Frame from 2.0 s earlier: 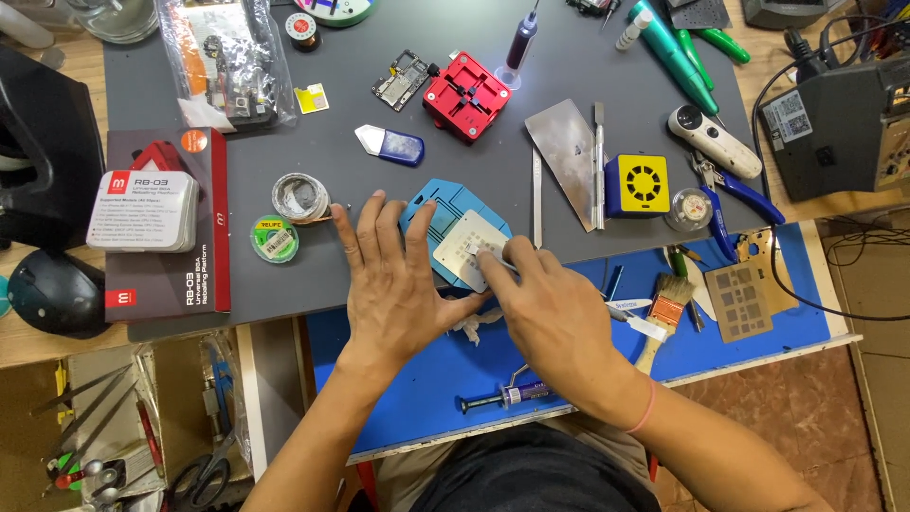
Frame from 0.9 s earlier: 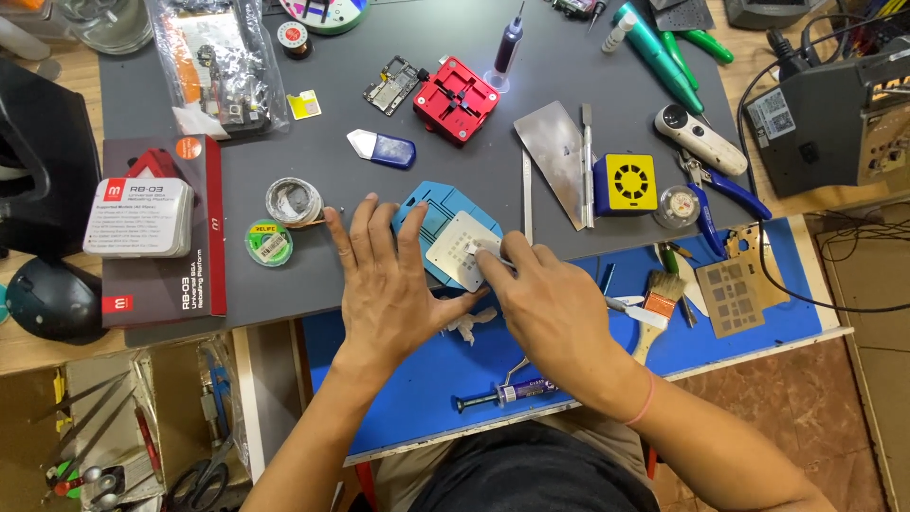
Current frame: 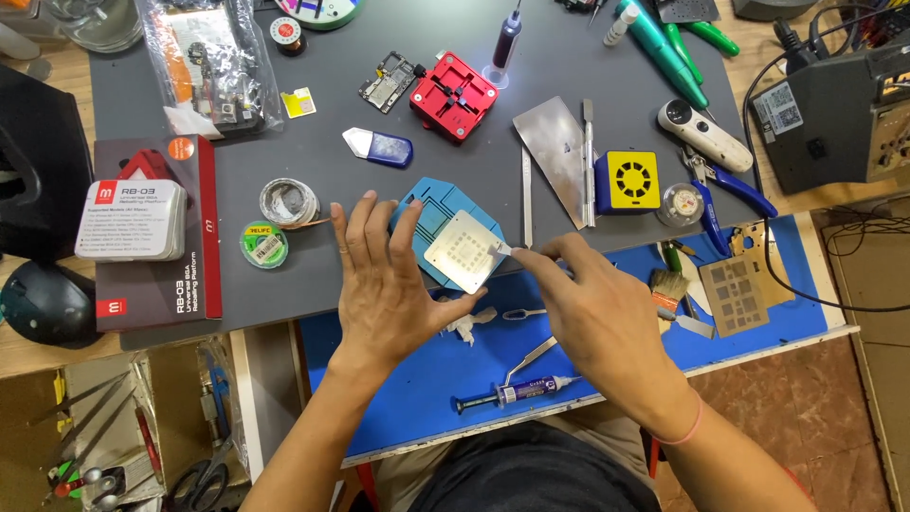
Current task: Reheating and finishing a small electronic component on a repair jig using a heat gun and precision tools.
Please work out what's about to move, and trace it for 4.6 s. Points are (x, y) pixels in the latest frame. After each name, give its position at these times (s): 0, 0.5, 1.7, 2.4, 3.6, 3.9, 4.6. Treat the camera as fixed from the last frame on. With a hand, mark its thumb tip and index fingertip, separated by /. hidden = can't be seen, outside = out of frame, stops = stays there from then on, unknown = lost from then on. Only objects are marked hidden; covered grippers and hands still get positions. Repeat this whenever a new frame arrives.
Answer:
double-ended metal spatula: (600, 290) (586, 295) (561, 291) (563, 295) (581, 304) (567, 297) (573, 300)
right hand: (544, 275)/(521, 251) (529, 282)/(510, 259) (507, 284)/(484, 255) (514, 284)/(492, 261) (522, 291)/(498, 257) stops

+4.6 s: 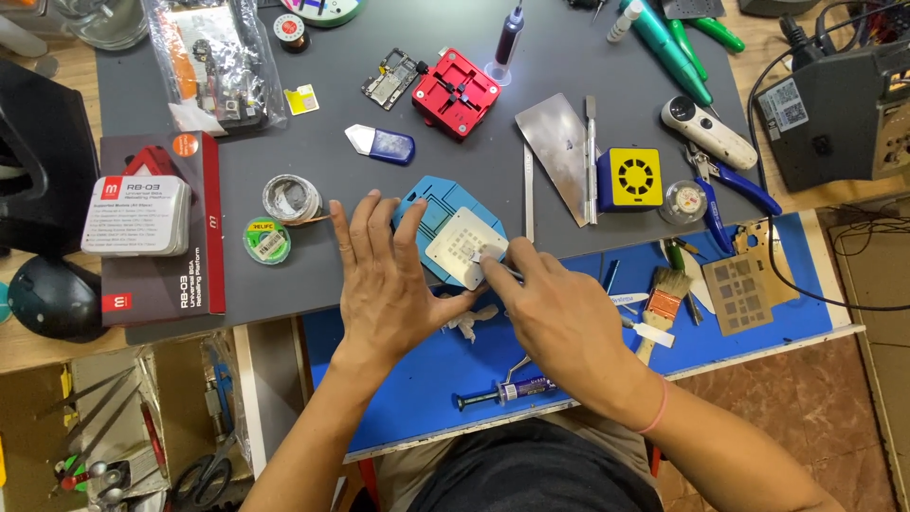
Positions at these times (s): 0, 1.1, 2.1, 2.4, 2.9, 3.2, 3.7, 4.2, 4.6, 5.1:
double-ended metal spatula: (574, 297) (565, 288) (569, 278) (570, 276) (595, 244) (580, 248) (574, 240) (564, 233) (573, 228) (623, 253)
left hand: (484, 282)/(420, 207) (485, 282)/(423, 207) (484, 285)/(420, 207) (484, 284)/(420, 206) (476, 300)/(431, 208) (466, 307)/(440, 207) (464, 305)/(440, 206) (462, 306)/(442, 208) (462, 305)/(431, 199) (460, 301)/(435, 211)
right hand: (517, 290)/(493, 256) (504, 280)/(487, 257) (503, 273)/(490, 248) (503, 267)/(493, 250) (529, 235)/(508, 219) (514, 261)/(491, 256) (516, 260)/(488, 255) (495, 262)/(482, 260) (501, 240)/(473, 237) (561, 237)/(548, 211)

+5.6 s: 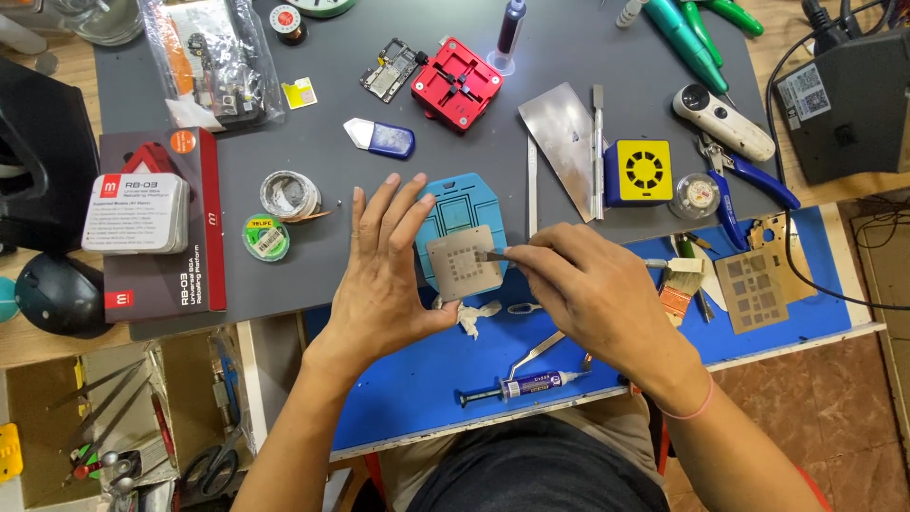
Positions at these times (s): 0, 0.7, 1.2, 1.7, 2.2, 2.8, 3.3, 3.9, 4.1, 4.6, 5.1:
double-ended metal spatula: (591, 260) (569, 282) (565, 290) (567, 297) (568, 295) (566, 297) (566, 298) (569, 299) (573, 298) stops
left hand: (462, 301)/(433, 206) (474, 296)/(427, 197) (482, 288)/(424, 201) stops
right hand: (525, 266)/(512, 246) (521, 277)/(494, 245) (506, 284)/(494, 249) (517, 286)/(492, 249) (510, 285)/(492, 250) (513, 291)/(490, 253) (514, 289)/(493, 252) stops

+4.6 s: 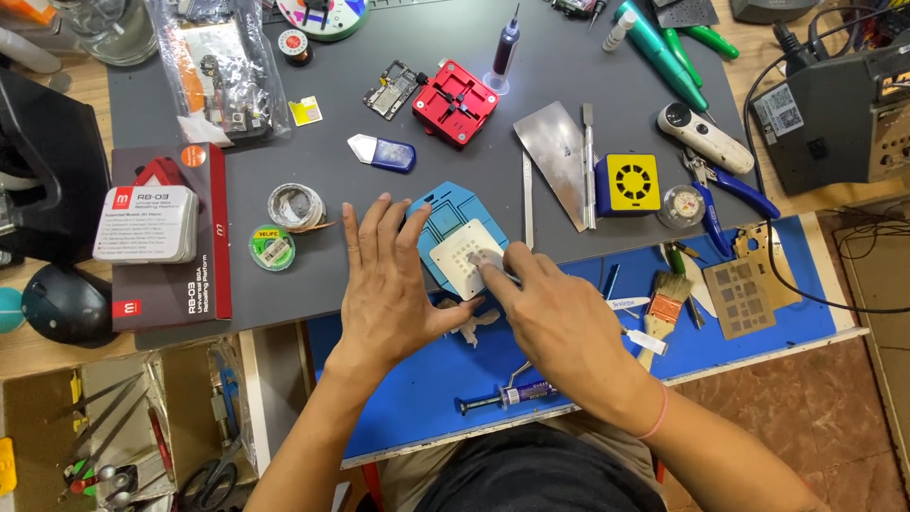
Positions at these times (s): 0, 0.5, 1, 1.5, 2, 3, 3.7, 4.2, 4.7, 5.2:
double-ended metal spatula: (569, 303) (575, 303) (584, 262) (581, 251) (577, 236) (580, 234) (566, 236) (574, 236) (611, 239) (600, 257)
right hand: (517, 297)/(490, 260) (519, 295)/(497, 261) (523, 266)/(499, 259) (517, 264)/(492, 258) (515, 261)/(494, 259) (516, 263)/(494, 259) (495, 263)/(481, 266) (513, 261)/(486, 261) (547, 234)/(534, 218) (532, 262)/(518, 244)

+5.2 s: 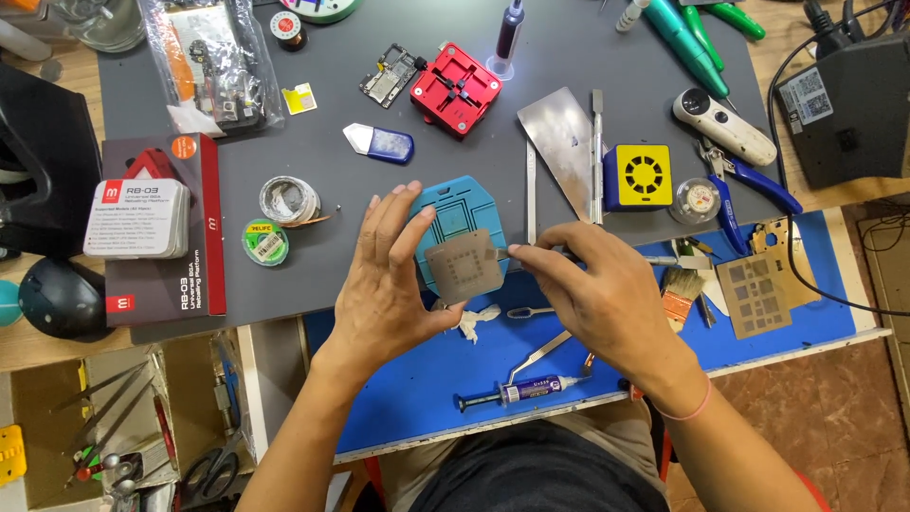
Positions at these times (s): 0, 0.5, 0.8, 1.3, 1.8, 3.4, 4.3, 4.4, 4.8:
double-ended metal spatula: (603, 257) (601, 267) (604, 293) (593, 304) (539, 328) (528, 330) (514, 340) stops
left hand: (468, 301)/(434, 218) (471, 302)/(431, 208) (485, 311)/(465, 217) (466, 297)/(425, 223) (410, 315)/(420, 308) (498, 359)/(488, 360) (429, 314)/(435, 308) (425, 310)/(431, 307) (424, 311)/(427, 320)
right hand: (531, 261)/(517, 243) (540, 262)/(526, 235) (550, 305)/(541, 282) (567, 332)/(562, 306) (524, 363)/(508, 356) (495, 376)/(484, 367) unknown

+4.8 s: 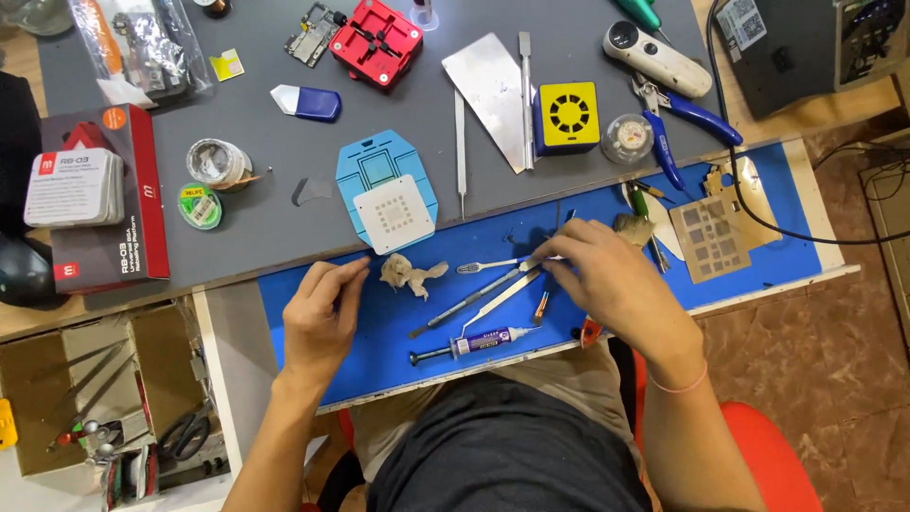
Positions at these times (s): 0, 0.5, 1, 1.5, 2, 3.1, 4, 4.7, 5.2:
crumpled white tissue: (408, 274) (408, 274) (408, 274) (408, 274) (408, 274) (408, 274) (428, 275) (422, 219) (395, 211)
left hand: (362, 265)/(366, 273) (323, 270)/(329, 266) (301, 197)/(287, 179) (309, 197)/(299, 180) (270, 198)/(269, 190) (360, 236)/(367, 226) (416, 297)/(411, 270) (357, 243)/(357, 230) (364, 244)/(367, 230)
right hand: (546, 265)/(541, 258) (462, 269)/(468, 277) (463, 260)/(460, 262) (487, 264)/(484, 263) (488, 266)/(486, 266) (428, 218)/(428, 160) (430, 303)/(428, 290) (415, 213)/(397, 204) (393, 215)/(388, 216)

